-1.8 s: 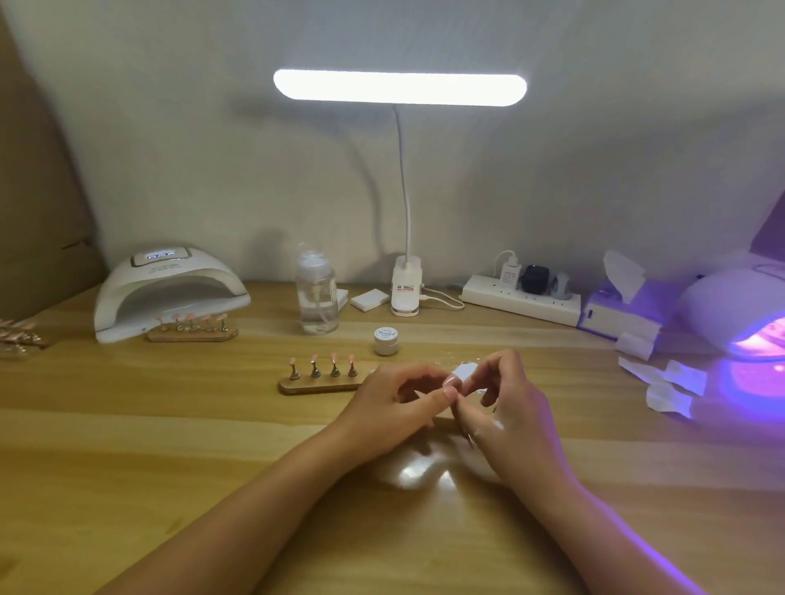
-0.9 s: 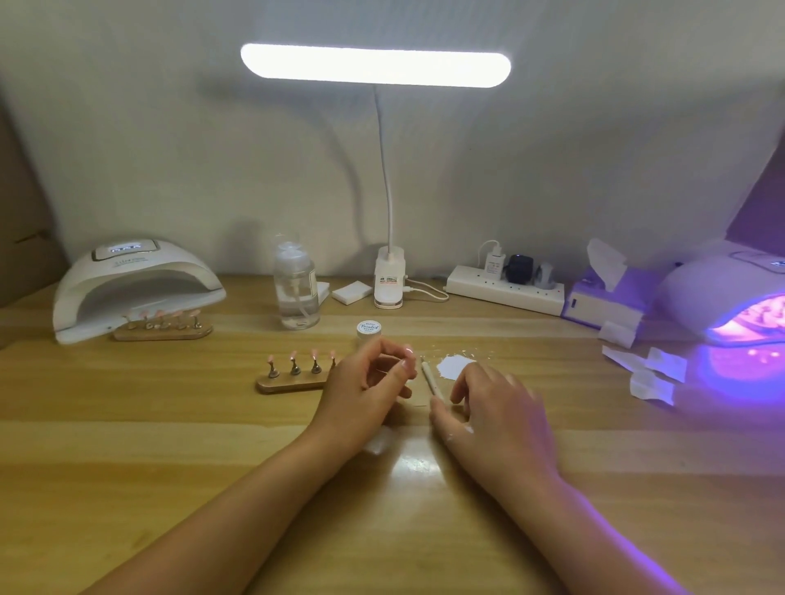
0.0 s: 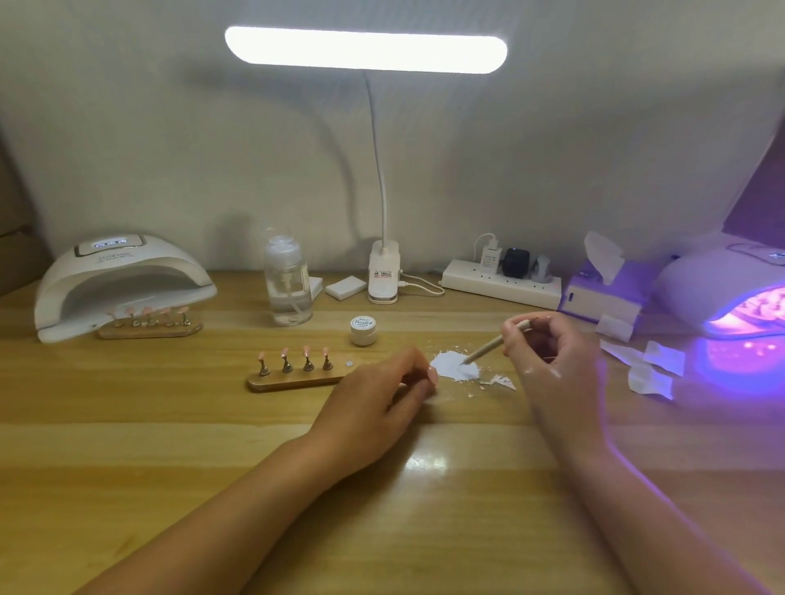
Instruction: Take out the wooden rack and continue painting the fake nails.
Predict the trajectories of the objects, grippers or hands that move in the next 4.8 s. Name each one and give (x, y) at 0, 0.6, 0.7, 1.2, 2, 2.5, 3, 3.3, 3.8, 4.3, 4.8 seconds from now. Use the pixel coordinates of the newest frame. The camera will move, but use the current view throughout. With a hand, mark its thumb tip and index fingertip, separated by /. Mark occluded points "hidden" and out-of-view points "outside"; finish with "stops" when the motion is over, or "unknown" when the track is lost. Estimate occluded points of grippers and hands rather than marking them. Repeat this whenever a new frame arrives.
white double-ended dotting pen: (495, 342) (502, 355) (506, 360) (508, 360) (527, 348) (491, 379) (477, 383) (490, 377) (480, 364) (495, 369) (490, 364)
left hand: (429, 380)/(435, 380) (430, 389)/(436, 389) (429, 390)/(436, 392) (428, 383)/(432, 383) (430, 374)/(437, 375) (429, 372)/(429, 372) (422, 374)/(428, 374) (428, 381)/(430, 382) (423, 371)/(427, 365) (428, 380)/(432, 379) (427, 378)/(426, 376)
right hand: (509, 325)/(508, 329) (498, 330)/(487, 352) (494, 336)/(494, 357) (498, 346)/(495, 358) (521, 325)/(514, 338) (464, 349)/(475, 358) (448, 350)/(459, 356) (456, 349)/(461, 347) (455, 346)/(462, 344) (458, 333)/(470, 349) (469, 341)/(475, 349)

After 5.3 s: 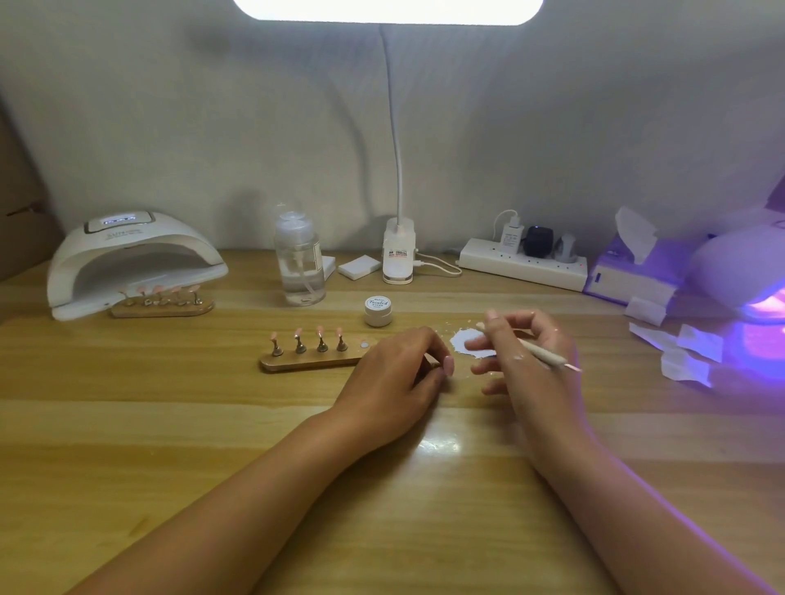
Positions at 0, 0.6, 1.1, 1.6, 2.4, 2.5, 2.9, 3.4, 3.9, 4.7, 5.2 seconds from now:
white double-ended dotting pen: (526, 346) (521, 361) (519, 361) (526, 357) (517, 351) (510, 351) (524, 352) (521, 358) stops
right hand: (489, 309)/(491, 324) (470, 344)/(489, 359) (466, 346)/(485, 360) (479, 329)/(492, 349) (492, 338)/(505, 346) (490, 337)/(503, 347) (481, 315)/(486, 336) (473, 345)/(492, 359) (472, 346)/(486, 358) stops

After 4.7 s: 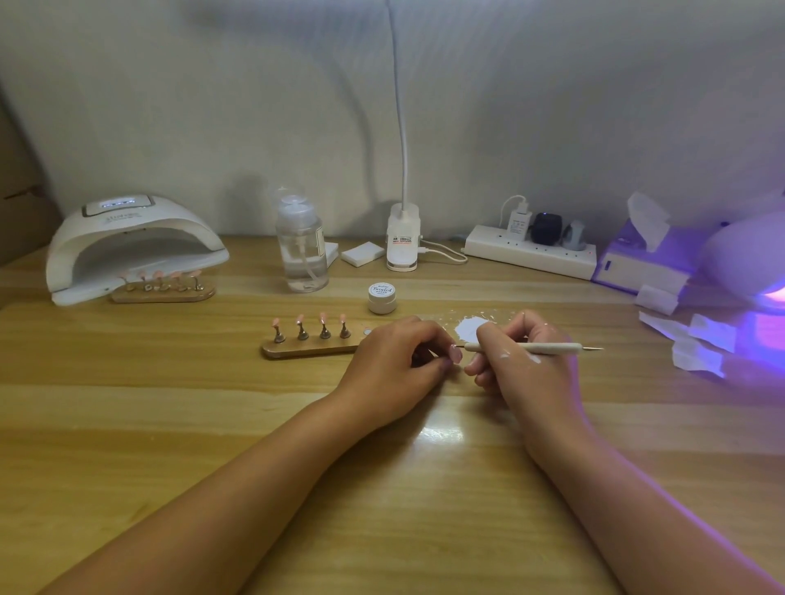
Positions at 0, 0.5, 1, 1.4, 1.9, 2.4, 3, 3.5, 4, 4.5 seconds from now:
white double-ended dotting pen: (527, 347) (527, 348) (543, 331) (528, 339) (531, 323) (538, 341) (532, 341) (532, 341) (531, 341) (533, 329)
right hand: (482, 337)/(491, 347) (479, 334)/(491, 347) (521, 310)/(520, 318) (501, 323)/(513, 336) (501, 292)/(502, 300) (477, 332)/(497, 343) (468, 333)/(488, 342) (473, 334)/(488, 343) (472, 334)/(488, 343) (511, 311)/(516, 316)

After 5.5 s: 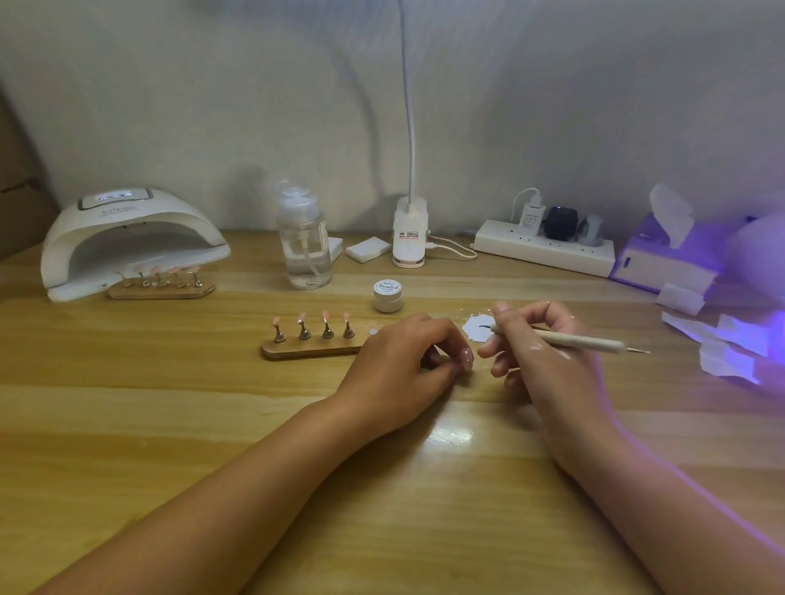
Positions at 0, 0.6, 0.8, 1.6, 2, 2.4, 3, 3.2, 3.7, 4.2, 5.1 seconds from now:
right hand: (497, 302)/(512, 322) (481, 340)/(508, 348) (480, 339)/(506, 348) (487, 333)/(513, 349) (484, 341)/(492, 353) (487, 340)/(499, 351) (491, 341)/(502, 356) (488, 344)/(498, 356) (486, 343)/(496, 355) (489, 341)/(500, 357) (483, 341)/(495, 353)

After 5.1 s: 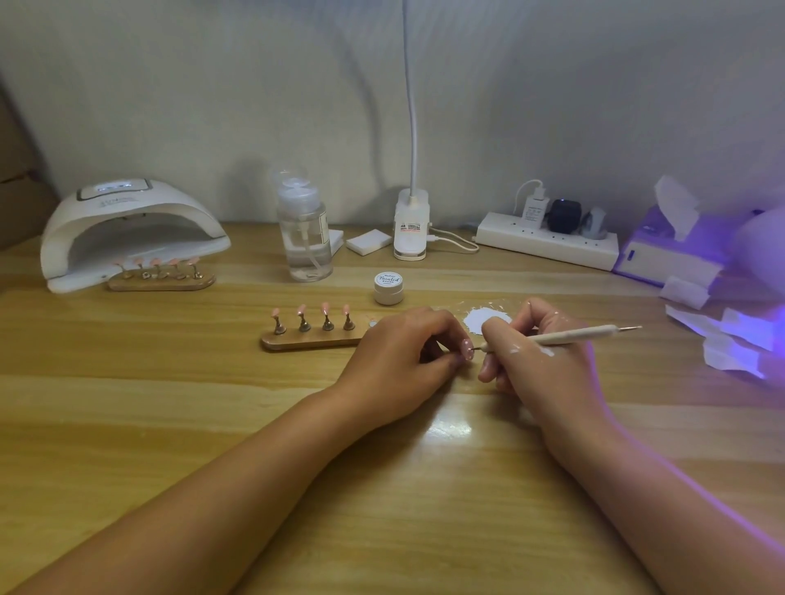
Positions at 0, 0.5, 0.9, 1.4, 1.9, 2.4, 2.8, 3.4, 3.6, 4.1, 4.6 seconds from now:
white double-ended dotting pen: (554, 337) (555, 336) (556, 337) (563, 337) (553, 338) (578, 340) (571, 340) (562, 343) (560, 343) (559, 342) (568, 321)
pink fake nail on metal stand: (466, 350) (467, 350) (467, 350) (467, 351) (466, 353) (464, 346) (432, 304) (362, 301) (370, 310) stops
left hand: (459, 355)/(470, 355) (461, 353)/(470, 353) (460, 354)/(470, 354) (460, 354)/(469, 355) (460, 356)/(465, 354) (458, 349)/(470, 351) (434, 310)/(439, 308) (372, 301)/(368, 305) (380, 311)/(374, 316) (357, 310)/(345, 308) (359, 310)/(351, 311)
right hand: (485, 333)/(497, 345) (487, 336)/(499, 350) (488, 335)/(498, 348) (490, 323)/(514, 341) (483, 328)/(506, 339) (518, 289)/(531, 321) (515, 291)/(531, 322) (499, 300)/(521, 332) (495, 303)/(517, 335) (494, 300)/(515, 331) (533, 294)/(545, 296)

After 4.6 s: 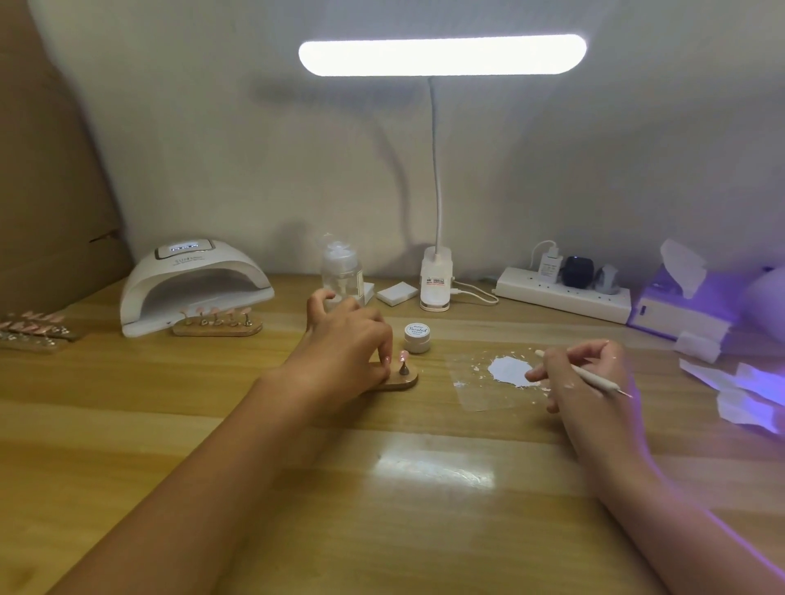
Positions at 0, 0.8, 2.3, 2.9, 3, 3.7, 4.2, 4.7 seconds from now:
white double-ended dotting pen: (583, 373) (559, 383) (564, 387) (559, 388) (557, 388) (567, 388) (563, 388) (560, 388)
pink fake nail on metal stand: (384, 362) (489, 396) stops
left hand: (393, 358)/(386, 358) (491, 405)/(489, 399) (481, 397)/(486, 394) stops
right hand: (550, 348)/(561, 350) (526, 364)/(543, 381) (505, 372)/(525, 384) (503, 376)/(518, 385) (503, 376)/(516, 384) (511, 373)/(525, 384) (502, 378)/(520, 388) (502, 381)/(518, 390)

